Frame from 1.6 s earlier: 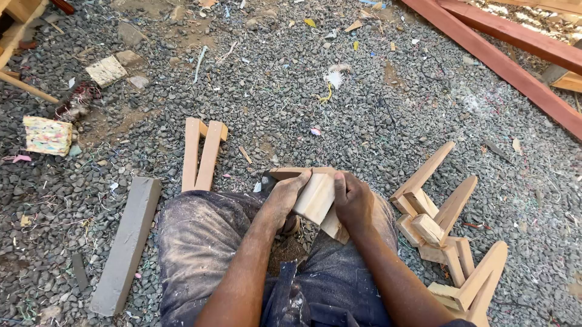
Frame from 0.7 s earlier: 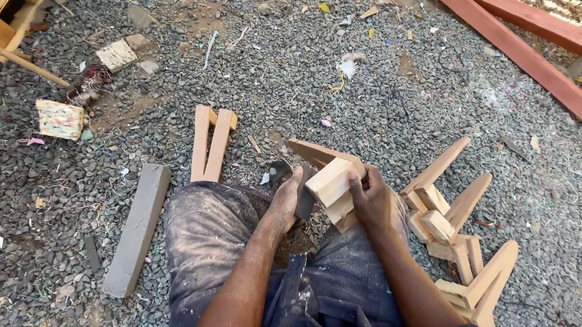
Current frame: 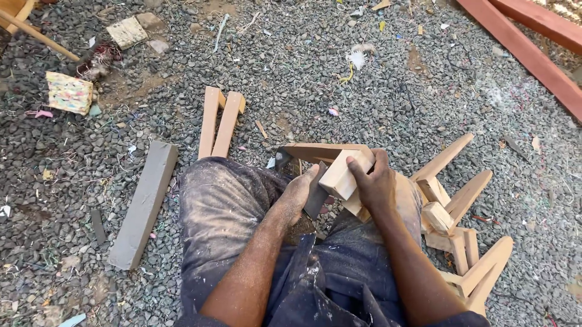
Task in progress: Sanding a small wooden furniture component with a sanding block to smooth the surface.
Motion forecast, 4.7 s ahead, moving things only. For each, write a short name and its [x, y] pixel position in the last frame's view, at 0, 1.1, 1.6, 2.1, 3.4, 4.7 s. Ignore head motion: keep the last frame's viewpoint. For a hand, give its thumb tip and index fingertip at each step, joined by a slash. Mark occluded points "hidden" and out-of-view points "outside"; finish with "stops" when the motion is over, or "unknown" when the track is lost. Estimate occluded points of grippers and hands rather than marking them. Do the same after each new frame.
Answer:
V-shaped wooden furniture leg: [344, 171] [331, 174] [331, 176] [335, 171] [338, 174] [343, 173]
dark folded sandpaper piece: [316, 193] hidden [305, 202] [310, 203] [287, 149] [394, 153]
left hand: [316, 163]/[325, 179] [317, 171]/[320, 189] [316, 164]/[322, 181] [313, 170]/[320, 183] [277, 144]/[279, 145] [322, 163]/[327, 172]
right hand: [346, 160]/[364, 156] [333, 169]/[350, 154] [333, 167]/[350, 153] [340, 158]/[356, 153] [343, 163]/[364, 157] [388, 163]/[403, 168]

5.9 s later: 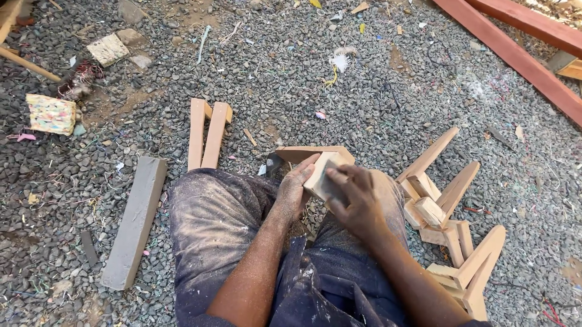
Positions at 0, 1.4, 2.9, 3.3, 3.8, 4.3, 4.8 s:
V-shaped wooden furniture leg: [326, 163] [320, 164] [326, 166] [310, 148] [298, 146] stops
dark folded sandpaper piece: [332, 183] [336, 174] [322, 201] [354, 181] [309, 184] [331, 172] [325, 170]
left hand: [311, 167]/[316, 155] [310, 162]/[317, 177] [325, 162]/[330, 167] [286, 138]/[297, 139] [279, 143]/[279, 138] [292, 150]/[296, 154] [292, 175]/[294, 151]
right hand: [331, 195]/[329, 170] [324, 185]/[332, 158] [312, 225]/[313, 179] [331, 192]/[358, 153] [295, 177]/[320, 154] [309, 167]/[328, 147] [310, 165]/[319, 143]

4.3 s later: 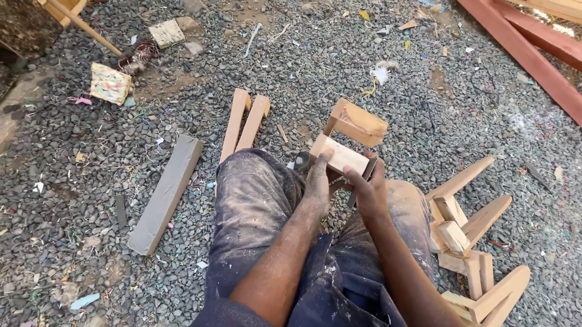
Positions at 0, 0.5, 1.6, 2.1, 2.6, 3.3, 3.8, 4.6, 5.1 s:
V-shaped wooden furniture leg: [340, 145] [340, 144] [293, 161] [296, 160] [293, 160] [295, 165] [295, 167] [293, 169] [291, 169]
dark folded sandpaper piece: [366, 175] [362, 172] hidden [320, 159] [332, 185] [330, 174] [327, 170] [322, 176] [320, 183]
left hand: [330, 149]/[331, 153] [327, 172]/[334, 149] [320, 199]/[310, 177] [319, 204]/[313, 179] [316, 198]/[309, 170] [319, 204]/[313, 179] [317, 202]/[312, 177] [312, 205]/[303, 184] [309, 208]/[302, 184]
right hand: [347, 167]/[366, 151] [349, 165]/[358, 145] [318, 168]/[316, 160] [323, 162]/[319, 158] [338, 181]/[337, 167] [317, 166]/[328, 178] [310, 163]/[321, 169] [324, 192]/[314, 170] [324, 197]/[313, 183]

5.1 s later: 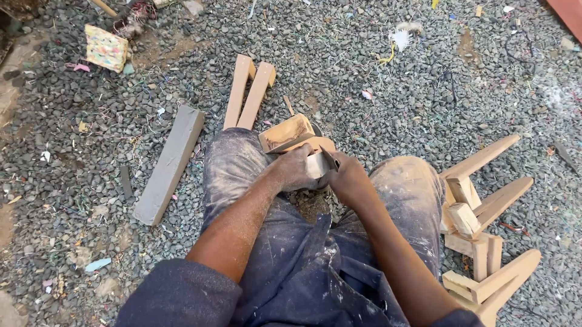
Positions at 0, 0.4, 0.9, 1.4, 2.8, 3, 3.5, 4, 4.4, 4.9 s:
left hand: [317, 185]/[312, 160] [319, 188]/[312, 160] [304, 162]/[316, 164] [320, 178]/[314, 156] [319, 177]/[313, 160] [318, 180]/[312, 157] [316, 181]/[310, 162] [318, 177]/[308, 158] [323, 175]/[313, 155] [319, 183]/[313, 159]
right hand: [332, 175]/[322, 160] [331, 147]/[331, 166] [332, 152]/[331, 177] [331, 136]/[329, 163] [332, 140]/[325, 166] [322, 134]/[327, 155] [328, 148]/[328, 175] [328, 151]/[321, 168] [321, 157]/[319, 167] [329, 154]/[320, 163]

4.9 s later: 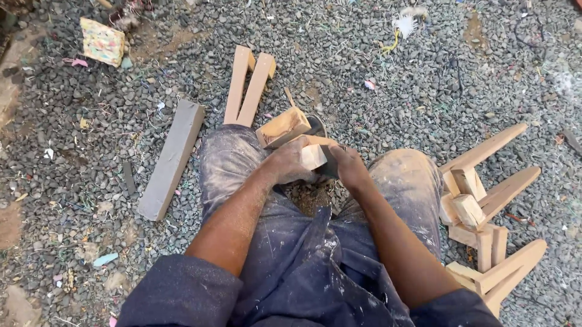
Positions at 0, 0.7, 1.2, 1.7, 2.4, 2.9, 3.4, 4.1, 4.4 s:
V-shaped wooden furniture leg: [296, 136] [297, 137] [296, 139] [300, 139] [298, 140] [299, 140] [303, 143] [309, 139] [308, 138]
dark folded sandpaper piece: [329, 161] [328, 159] [330, 158] [325, 160] [328, 161] [341, 156] [335, 160] [338, 156] [337, 155]
left hand: [320, 178]/[314, 154] [315, 179]/[311, 156] [318, 181]/[312, 157] [307, 187]/[308, 165] [320, 170]/[329, 156] [320, 185]/[317, 160] [311, 150]/[313, 154] [320, 149]/[317, 150] [318, 148]/[317, 149]
right hand: [329, 149]/[321, 158] [331, 148]/[325, 160] [334, 169]/[327, 156] [328, 167]/[319, 157] [325, 169]/[321, 158] [345, 162]/[341, 152] [331, 168]/[335, 151] [333, 164]/[337, 150] [333, 163]/[336, 150]

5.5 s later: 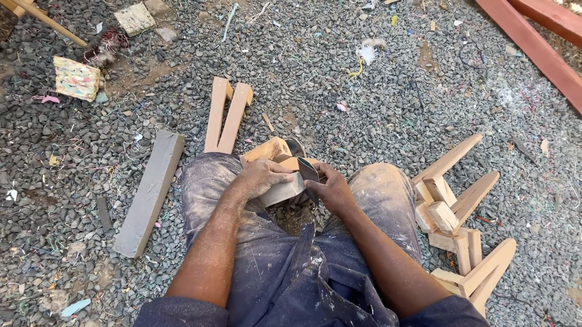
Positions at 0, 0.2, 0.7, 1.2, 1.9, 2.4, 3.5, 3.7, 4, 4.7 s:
dark folded sandpaper piece: [308, 173] [308, 171] [297, 176] [301, 179] [296, 177] [292, 179] [298, 175] [297, 175] [298, 176] [299, 180]
left hand: [286, 178]/[290, 174] [292, 185]/[290, 170] [285, 210]/[284, 185] [284, 211]/[283, 188] [284, 212]/[282, 190] [286, 211]/[282, 179] [285, 219]/[282, 181] [286, 217]/[282, 182] [286, 215]/[283, 180] [290, 205]/[287, 181]
right hand: [306, 185]/[308, 171] [306, 182]/[308, 169] [307, 178]/[298, 169] [308, 181]/[299, 174] [308, 178]/[293, 174] [297, 180]/[289, 181] [308, 177]/[297, 175] [307, 176]/[295, 173] [310, 178]/[299, 176] [300, 189]/[302, 179]

